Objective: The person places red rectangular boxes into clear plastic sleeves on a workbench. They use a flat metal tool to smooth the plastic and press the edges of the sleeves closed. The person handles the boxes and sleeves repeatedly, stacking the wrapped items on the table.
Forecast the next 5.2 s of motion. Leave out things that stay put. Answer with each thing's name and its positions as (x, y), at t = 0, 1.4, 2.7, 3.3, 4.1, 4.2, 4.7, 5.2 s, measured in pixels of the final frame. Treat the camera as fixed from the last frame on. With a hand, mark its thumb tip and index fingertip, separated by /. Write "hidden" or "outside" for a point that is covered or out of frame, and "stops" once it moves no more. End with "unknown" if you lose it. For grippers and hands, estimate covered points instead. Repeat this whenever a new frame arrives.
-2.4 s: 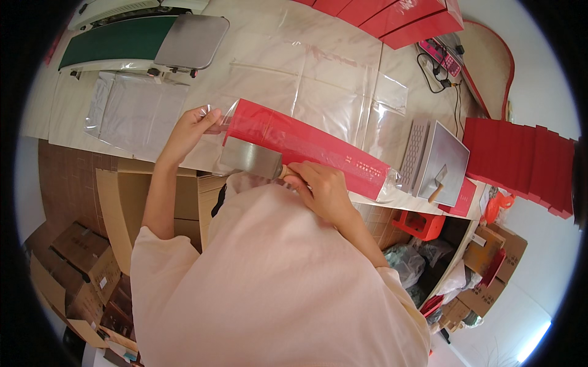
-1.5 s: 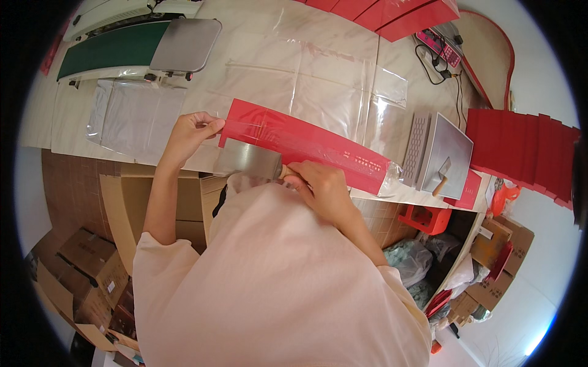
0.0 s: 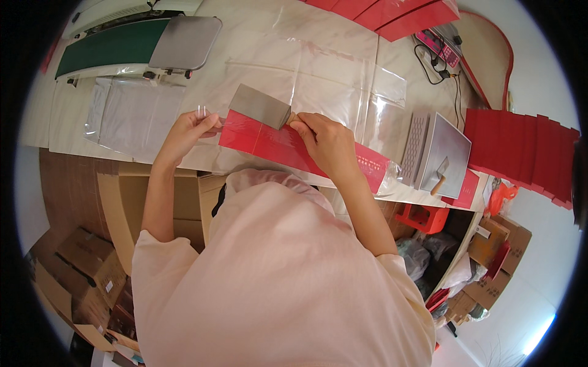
red box in clear plastic sleeve: (301, 149) (306, 142) (307, 141) (304, 139) (307, 142) (307, 142) (310, 149) (323, 152)
metal spatula with wooden handle: (271, 111) (275, 142) (268, 144) (334, 139) (269, 146) (258, 147) (278, 170) (425, 179)
left hand: (215, 114)/(219, 123) (216, 110)/(222, 119) (205, 106)/(221, 118) (204, 105)/(218, 117) (205, 106)/(221, 116) (205, 106)/(219, 116) (199, 106)/(193, 84) (278, 170)/(293, 136)
right hand: (295, 121)/(299, 121) (288, 163)/(295, 164) (286, 160)/(293, 158) (345, 155)/(349, 154) (284, 166)/(289, 165) (274, 165)/(280, 164) (305, 190)/(306, 186) (422, 195)/(411, 191)

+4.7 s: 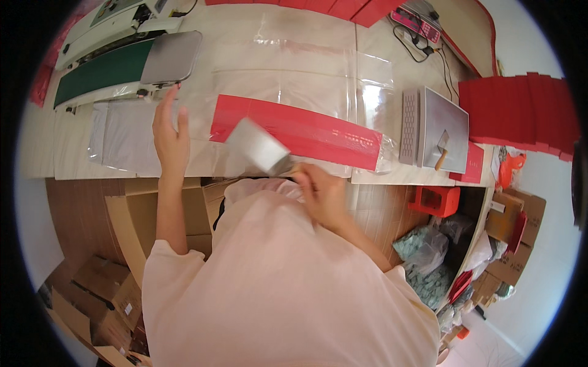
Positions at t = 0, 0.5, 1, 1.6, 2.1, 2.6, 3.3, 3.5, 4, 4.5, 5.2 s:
red box in clear plastic sleeve: (297, 132) (310, 134) (315, 136) (309, 137) (307, 134) (295, 132) (293, 131) (293, 130) (297, 133) (282, 133) (275, 140)
metal spatula with wooden handle: (266, 154) (421, 150) (428, 136) (436, 129) stops
left hand: (188, 109)/(181, 91) (272, 162)/(281, 125) (303, 179)/(308, 145) (255, 143)/(246, 120) (164, 113)/(173, 114) (191, 101)/(204, 108) (211, 113)/(212, 120) (202, 109)/(210, 115) (170, 115)/(194, 115) (166, 138)/(176, 136) (214, 141)/(229, 137)
right hand: (298, 173)/(299, 169) (424, 168)/(413, 166) (430, 143)/(422, 146) (398, 136)/(376, 139) (398, 147)/(388, 147) (386, 151)/(379, 150) (391, 153)/(385, 153) (394, 152)/(387, 151) (406, 145)/(390, 144) (360, 133)/(374, 120) (260, 153)/(249, 110)

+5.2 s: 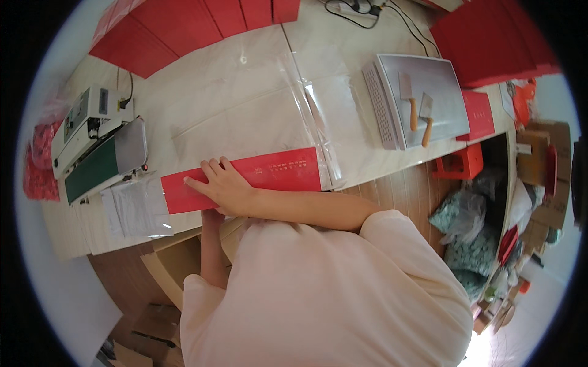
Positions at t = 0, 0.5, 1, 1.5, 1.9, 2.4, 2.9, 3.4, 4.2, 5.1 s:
red box in clear plastic sleeve: (242, 179) (231, 175) (209, 149) (243, 142) (242, 143) (229, 141) (218, 143) (214, 145) stops
metal spatula with wooden handle: (427, 117) (427, 117) (427, 117) (426, 113) (422, 113) (366, 107) (323, 139) (300, 146) (306, 146) (335, 130)
left hand: (202, 191)/(214, 182) (147, 204)/(151, 182) (129, 193)/(134, 169) (196, 160)/(192, 148) (282, 129)/(265, 140) (236, 130)/(225, 150) (241, 128)/(229, 145) (264, 187)/(255, 174) (238, 162)/(233, 160) (254, 143)/(238, 146)
right hand: (218, 205)/(190, 177) (253, 193)/(225, 144) (270, 167)/(274, 115) (424, 119)/(430, 119) (421, 122)/(425, 126) (389, 126)/(391, 117) (358, 144)/(363, 132) (338, 150)/(347, 142) (347, 154)/(349, 141) (373, 140)/(374, 128)

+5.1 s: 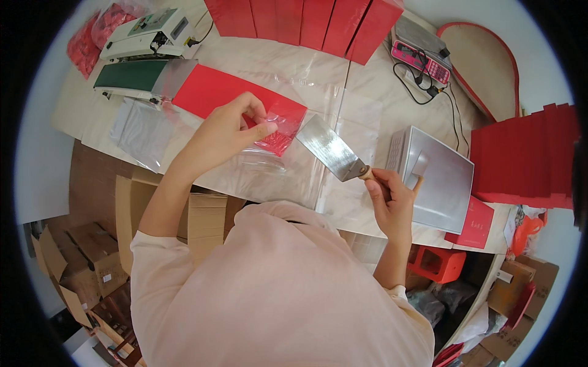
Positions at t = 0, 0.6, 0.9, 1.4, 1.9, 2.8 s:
metal spatula with wooden handle: (340, 157) (339, 163) (339, 163) (340, 167) (340, 169) (304, 151)
left hand: (273, 125)/(259, 121) (269, 124)/(260, 121) (258, 123)/(244, 119) (263, 129)/(253, 129) (259, 127)/(243, 129) (247, 160)/(251, 138)
right hand: (366, 180)/(372, 171) (363, 184)/(369, 177) (362, 186)/(368, 178) (363, 189)/(368, 182) (362, 191)/(368, 184) (332, 172)/(341, 164)

